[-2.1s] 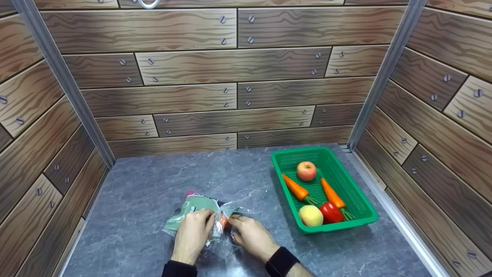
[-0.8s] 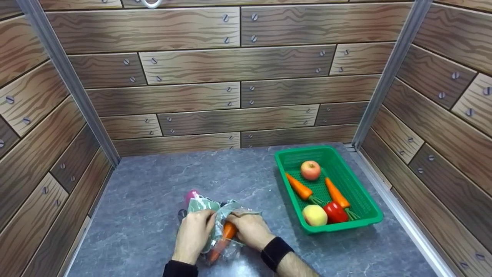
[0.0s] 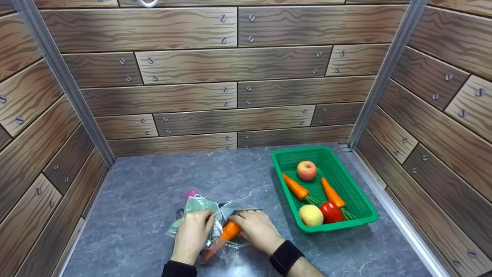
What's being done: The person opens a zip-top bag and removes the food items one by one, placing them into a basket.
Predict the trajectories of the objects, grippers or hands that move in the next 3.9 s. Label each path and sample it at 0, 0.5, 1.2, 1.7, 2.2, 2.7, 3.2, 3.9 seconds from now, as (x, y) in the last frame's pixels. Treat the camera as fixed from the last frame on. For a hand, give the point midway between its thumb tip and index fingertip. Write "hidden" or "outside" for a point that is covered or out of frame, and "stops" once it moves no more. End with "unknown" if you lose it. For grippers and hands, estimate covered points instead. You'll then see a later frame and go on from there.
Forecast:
orange carrot: (224, 237) (227, 235) (236, 226) (245, 216) (256, 204) (268, 194) (286, 186) (308, 178)
right hand: (241, 226) (247, 224) (254, 217) (264, 210) (275, 200) (288, 193) (305, 189) (324, 185)

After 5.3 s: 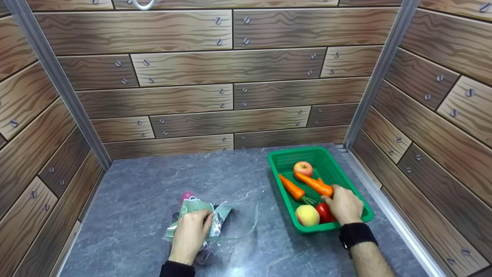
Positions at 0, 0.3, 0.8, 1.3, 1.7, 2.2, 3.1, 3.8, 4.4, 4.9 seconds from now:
left hand: (222, 217) (221, 217) (222, 218) (222, 218) (222, 218) (222, 217) (222, 218) (221, 218) (216, 213) (204, 210)
right hand: (331, 195) (331, 196) (329, 193) (328, 190) (318, 184) (303, 183) (272, 199) (255, 214) (243, 221) (234, 224)

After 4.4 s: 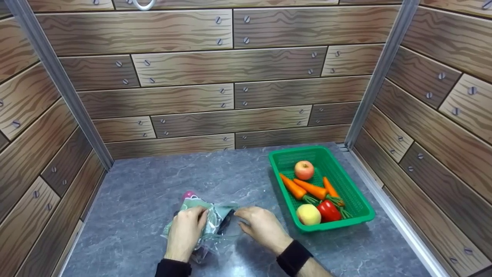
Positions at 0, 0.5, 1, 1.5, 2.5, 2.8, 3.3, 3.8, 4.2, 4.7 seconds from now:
clear zip-top bag with green label: (208, 224) (205, 224) (201, 224) (203, 223) (211, 220) (212, 220) (214, 219) (216, 206) stops
dark purple eggplant: (225, 221) (225, 221) (217, 224) (221, 226) (234, 211) (239, 202) (256, 189) (274, 174) (289, 168) (303, 167)
magenta sweet potato: (189, 195) (189, 195) (189, 195) (189, 195) (177, 215) (175, 219) (191, 220) (209, 221) stops
left hand: (217, 212) (205, 210) (203, 213) (206, 216) (222, 223) (222, 220) (223, 199) (224, 182) stops
right hand: (244, 220) (235, 223) (232, 226) (233, 228) (255, 208) (262, 201) (279, 189) (297, 177) (310, 172) (322, 173)

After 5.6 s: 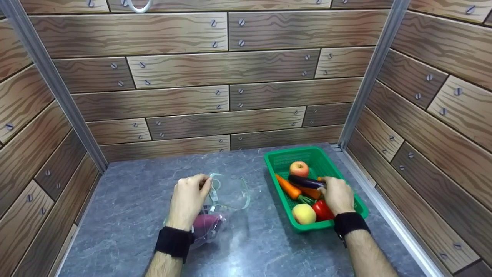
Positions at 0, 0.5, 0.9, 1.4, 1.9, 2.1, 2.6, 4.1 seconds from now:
clear zip-top bag with green label: (212, 207) (212, 208) (212, 208) (212, 209) (212, 213) (211, 216) (211, 219) (208, 228)
dark purple eggplant: (307, 182) (305, 187) (304, 188) (295, 182) stops
magenta sweet potato: (204, 223) (204, 223) (205, 223) (205, 224) (207, 225) (212, 223) (223, 218) (219, 218)
left hand: (220, 182) (219, 183) (219, 183) (220, 186) (221, 193) (222, 197) (222, 202) (219, 215)
right hand: (324, 186) (323, 190) (322, 184) (308, 179) (287, 185) (280, 190) (265, 197) (233, 217)

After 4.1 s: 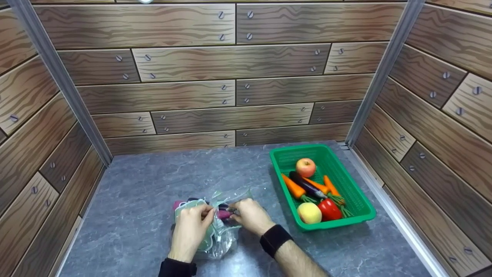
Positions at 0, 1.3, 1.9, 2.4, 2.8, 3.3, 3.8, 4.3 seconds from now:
magenta sweet potato: (223, 215) (225, 213) (229, 213) (234, 210) (239, 208) (247, 205) (253, 202) (263, 198)
right hand: (237, 214) (237, 213) (248, 210) (257, 204) (266, 201) (277, 197) (285, 193) (295, 189)

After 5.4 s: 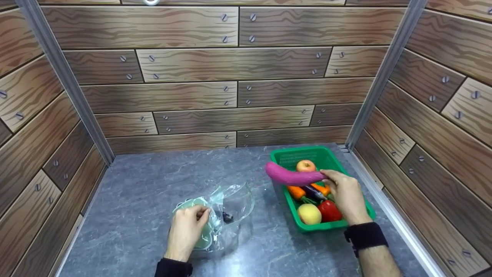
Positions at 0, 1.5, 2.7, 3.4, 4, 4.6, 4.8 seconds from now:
magenta sweet potato: (293, 178) (306, 184) (305, 182) (310, 185) stops
right hand: (327, 178) (333, 189) (313, 185) (287, 190) (268, 197) (253, 205) (250, 205)

